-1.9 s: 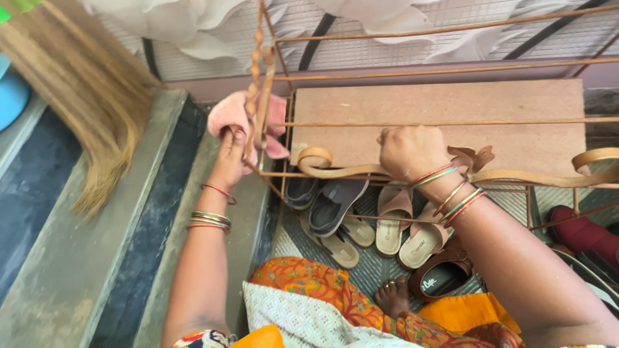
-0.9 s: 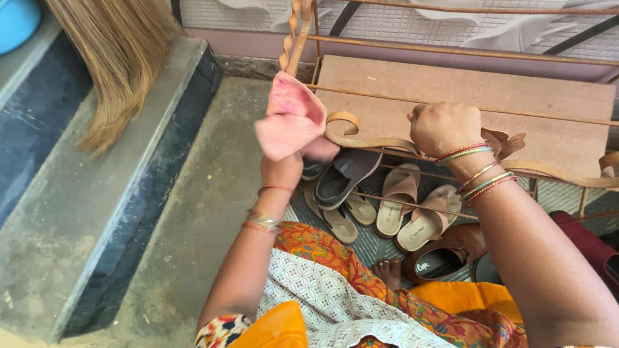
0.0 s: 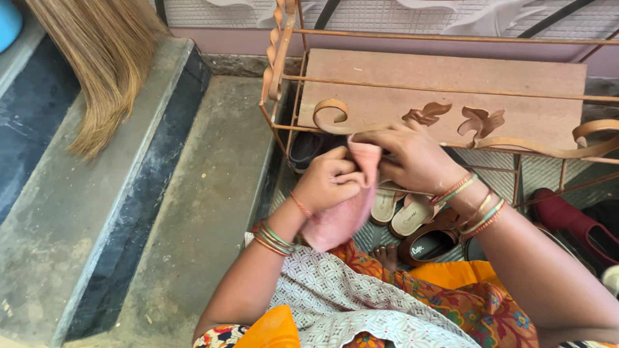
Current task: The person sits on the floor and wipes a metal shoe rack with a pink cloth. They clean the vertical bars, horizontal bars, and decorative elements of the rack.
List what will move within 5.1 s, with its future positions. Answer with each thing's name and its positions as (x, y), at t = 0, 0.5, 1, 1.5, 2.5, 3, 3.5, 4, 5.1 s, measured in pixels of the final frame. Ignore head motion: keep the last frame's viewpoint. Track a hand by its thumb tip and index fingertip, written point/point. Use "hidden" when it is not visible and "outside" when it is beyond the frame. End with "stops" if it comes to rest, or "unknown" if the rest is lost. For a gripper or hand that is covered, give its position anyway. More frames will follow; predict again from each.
pink cloth: (346, 201) (435, 155) (371, 157) (426, 153) (452, 147) (437, 206) (410, 126) (347, 107) (400, 150)
left hand: (354, 183)/(346, 183) (352, 106)/(345, 99) (353, 109)/(344, 107) (354, 113)/(343, 106) (348, 109)/(338, 104) (393, 125)/(384, 96) (378, 111)/(379, 107) (282, 70)/(265, 62) (407, 162)/(396, 164)
right hand: (382, 168)/(367, 144) (381, 147)/(382, 139) (341, 150)/(331, 124) (391, 155)/(383, 138) (433, 165)/(434, 150) (445, 190)/(428, 186) (450, 149)/(464, 134) (450, 144)/(452, 95) (440, 120)/(443, 113)

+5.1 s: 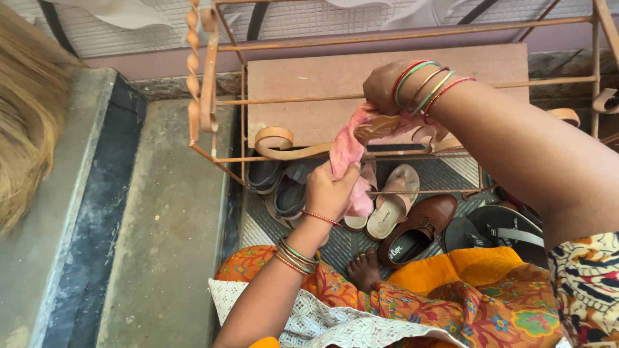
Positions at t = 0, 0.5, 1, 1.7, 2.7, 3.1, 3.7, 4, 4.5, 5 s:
pink cloth: (350, 150) (332, 145) (387, 108) (428, 153) (243, 167) (244, 149) (190, 125) (117, 115) (235, 187) (256, 145)
left hand: (358, 163)/(349, 166) (317, 176)/(306, 173) (354, 164)/(339, 158) (417, 192)/(416, 189) (204, 170)/(202, 171) (213, 129)/(218, 129) (173, 93)/(176, 89) (51, 96)/(63, 68) (196, 193)/(203, 174) (219, 74)/(218, 69)
right hand: (384, 113)/(387, 105) (367, 125)/(368, 118) (426, 71)/(413, 57) (433, 103)/(430, 99) (463, 138)/(471, 105) (432, 123)/(440, 98) (436, 129)/(438, 105) (417, 132)/(438, 89) (279, 145)/(268, 151) (234, 131)/(235, 103)

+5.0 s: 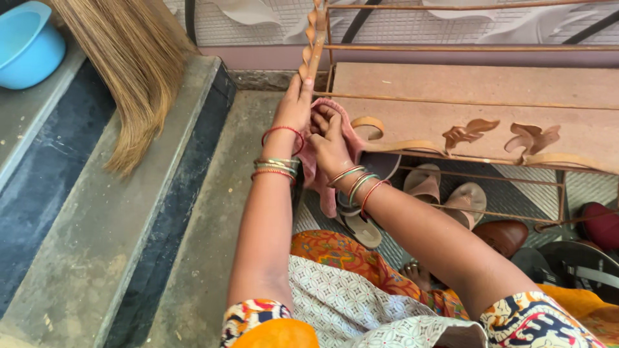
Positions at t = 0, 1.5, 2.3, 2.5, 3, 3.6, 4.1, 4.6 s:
pink cloth: (329, 150) (327, 157) (326, 157) (332, 158) (393, 172) (379, 149) (409, 163) (395, 153)
left hand: (307, 80)/(305, 77) (308, 83)/(315, 86) (302, 80)/(302, 78) (305, 77)/(300, 76) (304, 74)/(304, 84) (304, 75)/(302, 89) (307, 77)/(297, 81) (307, 80)/(295, 82)
right hand: (312, 134)/(317, 108) (315, 130)/(312, 116) (310, 137)/(305, 127) (318, 161)/(311, 137) (424, 171)/(415, 152) (342, 151)/(339, 135) (390, 163)/(374, 147) (376, 151)/(378, 137)

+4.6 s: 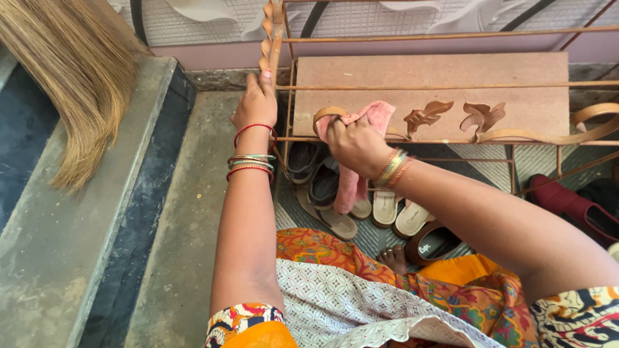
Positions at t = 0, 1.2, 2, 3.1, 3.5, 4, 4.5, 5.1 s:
pink cloth: (360, 140) (415, 165) (603, 192) (563, 120) (457, 68) (319, 115) (320, 130) (322, 131)
left hand: (266, 72)/(255, 76) (258, 67)/(248, 76) (255, 70)/(247, 81) (255, 75)/(248, 86) (255, 72)/(258, 82) (252, 75)/(256, 86) stops
right hand: (341, 139)/(342, 126) (437, 192)/(425, 155) outside (554, 113)/(582, 100) (433, 73)/(444, 59) (290, 101)/(284, 93) (312, 89)/(308, 68) (302, 79)/(296, 55)

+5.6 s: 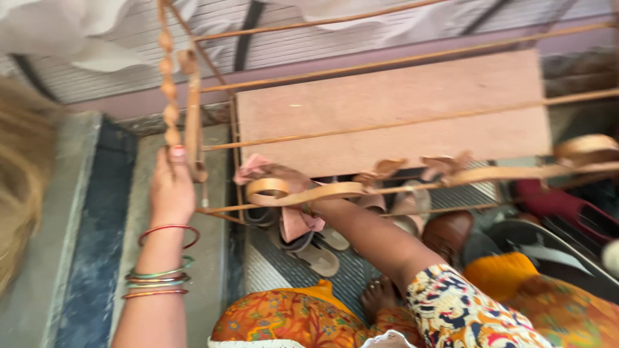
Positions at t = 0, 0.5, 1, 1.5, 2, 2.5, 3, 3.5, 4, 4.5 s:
pink cloth: (285, 198) (510, 158) (410, 142) (462, 188) (451, 212) (379, 242) (320, 251) (291, 232) (391, 290) (469, 268)
pair of grey slip-on shoes: (279, 224) (279, 224) (279, 224) (279, 224) (279, 224) (279, 224) (279, 224) (292, 200) (436, 236) (591, 259)
brown leather lace-up shoe: (445, 237) (445, 237) (445, 237) (445, 237) (445, 237) (424, 254) (448, 242) (468, 270) (476, 246) (476, 246)
left hand: (176, 149)/(181, 154) (170, 141)/(173, 149) (169, 138)/(171, 149) (174, 132)/(175, 143) (255, 163)/(217, 141) (374, 245)/(369, 233) (321, 255)/(316, 227) (281, 207)/(278, 208) (398, 260)/(395, 259) (467, 252)/(478, 235)
right hand: (267, 194)/(249, 177) (452, 136)/(462, 115) (427, 89)/(431, 64) (477, 171)/(492, 149) (473, 205)/(464, 190) (437, 235)/(435, 223) (463, 228)/(457, 219) (430, 236)/(428, 222) (408, 249)/(408, 244) (577, 253)/(581, 256)

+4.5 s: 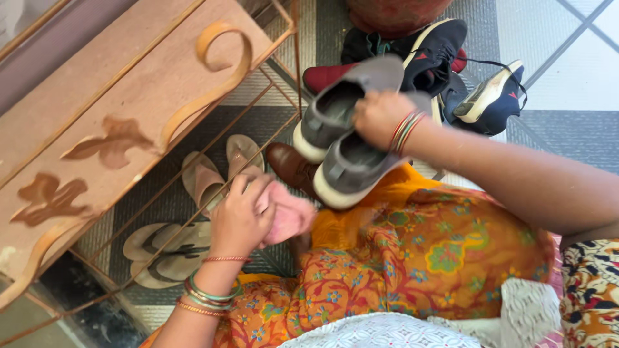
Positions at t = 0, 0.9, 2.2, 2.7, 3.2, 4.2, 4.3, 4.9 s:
pink cloth: (282, 213) (268, 226) (256, 226) (240, 201) (295, 96) (258, 119) (263, 98) (320, 145)
pair of grey slip-on shoes: (358, 133) (328, 61) (339, 78) stops
black flip-flop with grey straps: (378, 131) (378, 131) (480, 159) (470, 158) stops
left hand: (273, 200)/(271, 178) (267, 215)/(269, 201) (251, 220)/(247, 216) (231, 195)/(225, 181) (95, 236)/(42, 185) (111, 225)/(36, 187) (111, 226)/(38, 190) (114, 229)/(44, 196)
right hand: (364, 125)/(369, 124) (324, 56)/(319, 45) (476, 116)/(471, 113) (226, 199)/(209, 164) (257, 96)/(259, 88) (260, 110)/(256, 96) (262, 95)/(258, 78) (295, 108)/(290, 93)

